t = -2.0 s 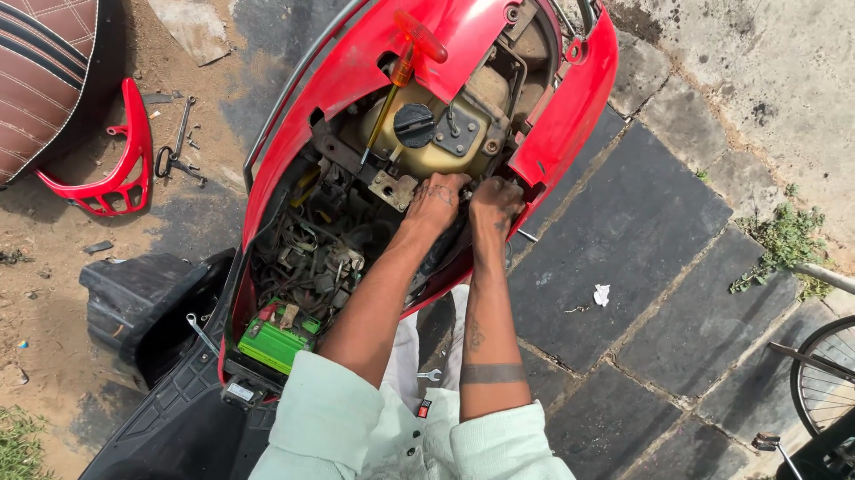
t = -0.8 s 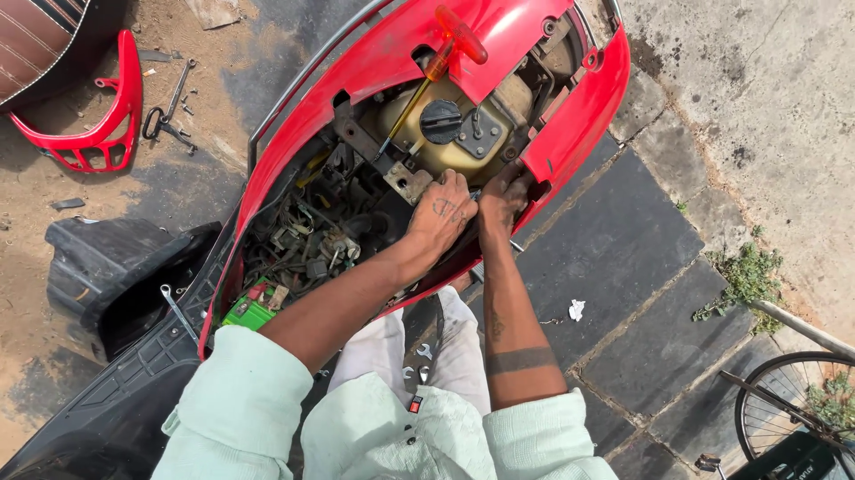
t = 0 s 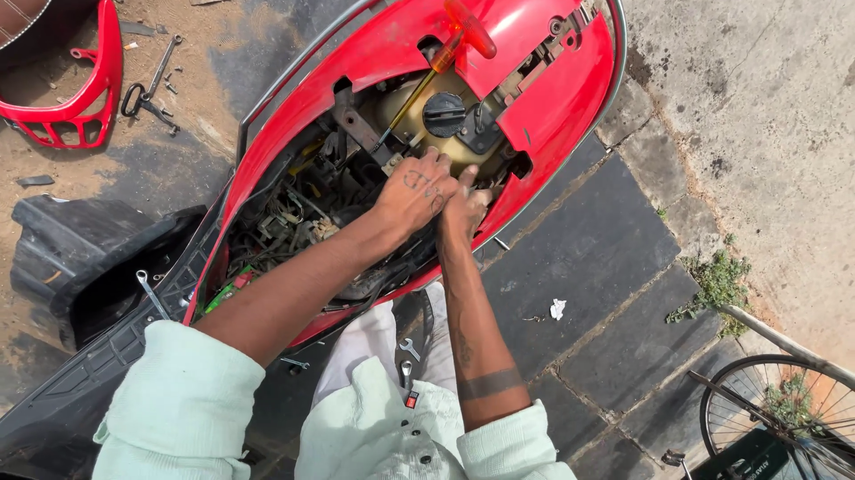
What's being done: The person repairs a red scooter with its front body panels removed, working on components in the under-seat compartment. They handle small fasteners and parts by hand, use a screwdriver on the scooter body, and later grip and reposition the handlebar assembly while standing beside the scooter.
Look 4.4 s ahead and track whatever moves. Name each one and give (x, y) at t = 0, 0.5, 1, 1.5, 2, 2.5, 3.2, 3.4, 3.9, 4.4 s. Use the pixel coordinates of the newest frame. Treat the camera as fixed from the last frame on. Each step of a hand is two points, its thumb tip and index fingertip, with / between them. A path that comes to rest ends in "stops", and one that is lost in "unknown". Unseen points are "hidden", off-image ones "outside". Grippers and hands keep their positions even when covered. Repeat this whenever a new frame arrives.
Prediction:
red scooter side body panel: (554, 120) (554, 120) (554, 120) (554, 120) (575, 115) (541, 185) (547, 192) (549, 188) (564, 183) (560, 173)
black cable with metal end: hidden hidden hidden hidden (434, 173) (436, 196) (471, 215) (483, 206) (522, 197) (531, 181)
left hand: (438, 195)/(434, 193) (421, 204)/(417, 203) (417, 202)/(415, 197) (412, 174)/(408, 178) (409, 169)/(408, 169) (406, 216)/(408, 205) (429, 191)/(426, 193) (470, 213)/(466, 218) (512, 233)/(519, 217) (525, 217)/(526, 195)
right hand: (474, 177)/(496, 189) (430, 200)/(488, 208) (436, 202)/(472, 210) (477, 254)/(516, 239) (478, 228)/(529, 191) (480, 231)/(524, 197) (484, 243)/(518, 218) (486, 242)/(511, 226) stops

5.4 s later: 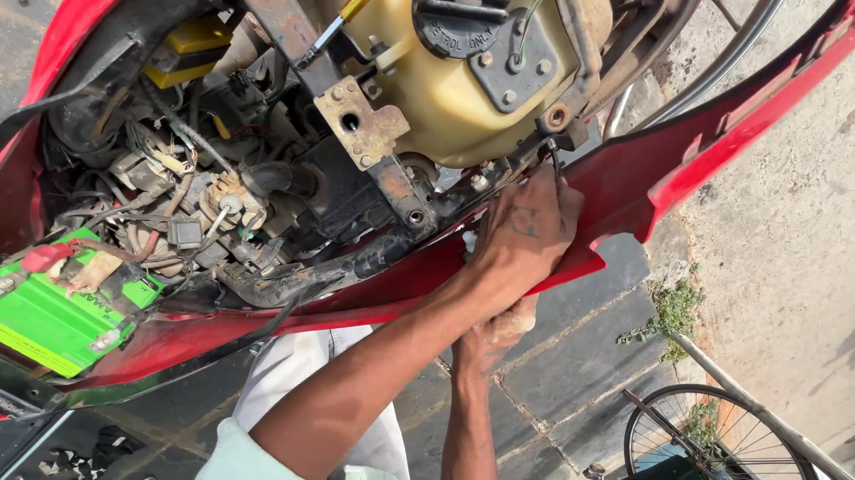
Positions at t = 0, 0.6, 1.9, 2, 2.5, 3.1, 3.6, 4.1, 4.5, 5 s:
red scooter side body panel: (641, 187) (654, 156) (640, 68) stops
black cable with metal end: (556, 171) hidden (427, 182) (418, 195) (414, 186) (417, 114) (423, 113) (413, 101) (393, 99) (391, 84)
left hand: (564, 200)/(555, 192) (529, 207)/(531, 177) (430, 174)/(412, 155) (414, 187)/(397, 168) (426, 195)/(408, 142) (378, 148)/(373, 77) (394, 161)/(373, 73) (387, 157)/(374, 71) (391, 157)/(370, 65) (381, 86)/(380, 74)
right hand: (473, 278)/(514, 265) (469, 268)/(539, 248) (483, 246)/(546, 239) (465, 232)/(501, 222) (427, 219)/(441, 182) (436, 144)/(429, 103) (418, 136)/(428, 99) (427, 107)/(424, 74) (410, 100)/(410, 81) (410, 97)/(404, 72)

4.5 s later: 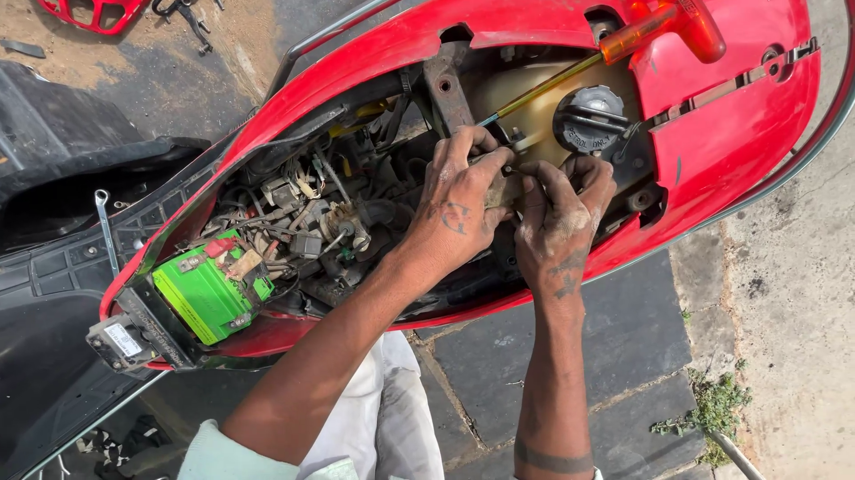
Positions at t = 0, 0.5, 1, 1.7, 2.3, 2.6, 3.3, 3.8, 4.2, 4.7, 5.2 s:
black cable with metal end: (517, 176) (519, 166) (524, 166) (522, 169) (529, 177) (527, 175) (522, 172) (534, 195) (525, 219) (526, 219) (535, 205)
left hand: (505, 216)/(507, 152) (512, 167)/(512, 158) (507, 172)/(509, 158) (505, 158)/(491, 157) (513, 167)/(499, 162) (511, 160)/(498, 158) (508, 164)/(500, 154) (502, 230)/(526, 176) (486, 232)/(543, 186) (489, 200)/(522, 187) (495, 200)/(541, 183)
right hand: (530, 179)/(533, 166) (531, 177)/(532, 161) (544, 196)/(532, 164) (541, 207)/(533, 169) (536, 198)/(542, 166) (527, 202)/(539, 169) (537, 195)/(541, 173) (547, 236)/(550, 200) (523, 258)/(537, 224) (518, 238)/(544, 221) (518, 239)/(547, 213)

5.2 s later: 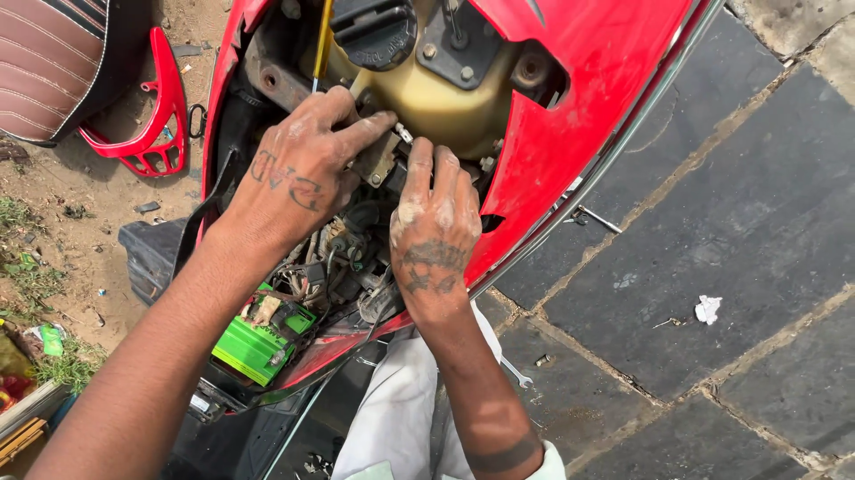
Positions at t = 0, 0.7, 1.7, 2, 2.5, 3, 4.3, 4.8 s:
left hand: (356, 155)/(387, 111) (356, 153)/(381, 98) (358, 155)/(397, 108) (365, 148)/(392, 102) (363, 133)/(386, 109) (368, 128)/(384, 99) (450, 173)/(443, 176) (466, 177)/(434, 205)
right hand: (421, 183)/(426, 139) (409, 155)/(413, 117) (420, 162)/(423, 105) (418, 149)/(412, 99) (412, 155)/(402, 117) (415, 155)/(406, 133) unknown

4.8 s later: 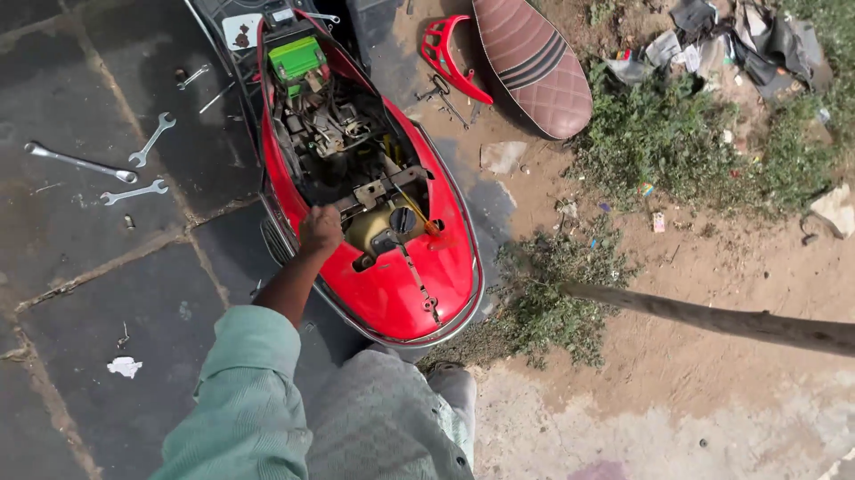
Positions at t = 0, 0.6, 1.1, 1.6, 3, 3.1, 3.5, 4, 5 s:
left hand: (344, 226)/(338, 207) (418, 311)/(394, 302) (403, 331)/(391, 325) (410, 310)/(391, 316) outside outside outside outside outside

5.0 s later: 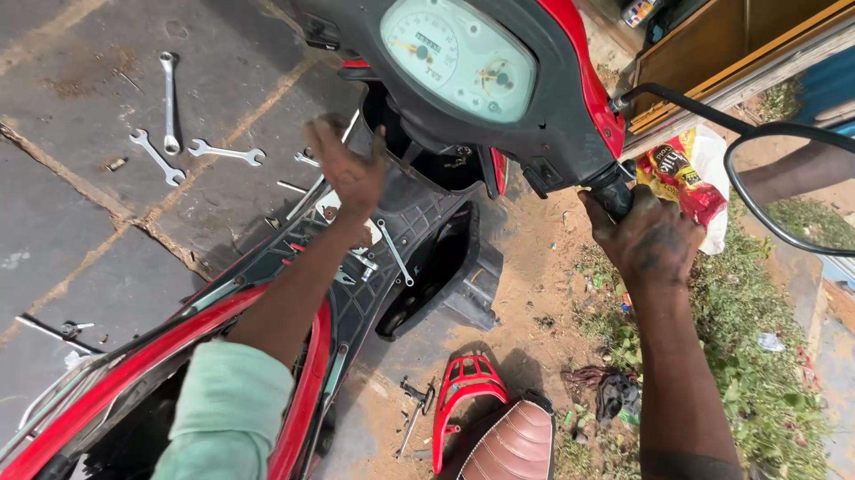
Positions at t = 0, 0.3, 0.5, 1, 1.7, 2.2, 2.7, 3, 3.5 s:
left hand: (382, 130)/(347, 121) (266, 34)/outside (258, 34)/outside (263, 6)/outside (295, 57)/outside (299, 63)/outside unknown
right hand: (584, 204)/(632, 212) (554, 220)/(617, 198) (548, 219)/(610, 196) (541, 216)/(618, 189) (557, 219)/(620, 202) (595, 196)/(629, 190) (595, 198)/(622, 189) (462, 202)/(462, 204) (532, 217)/(596, 191)

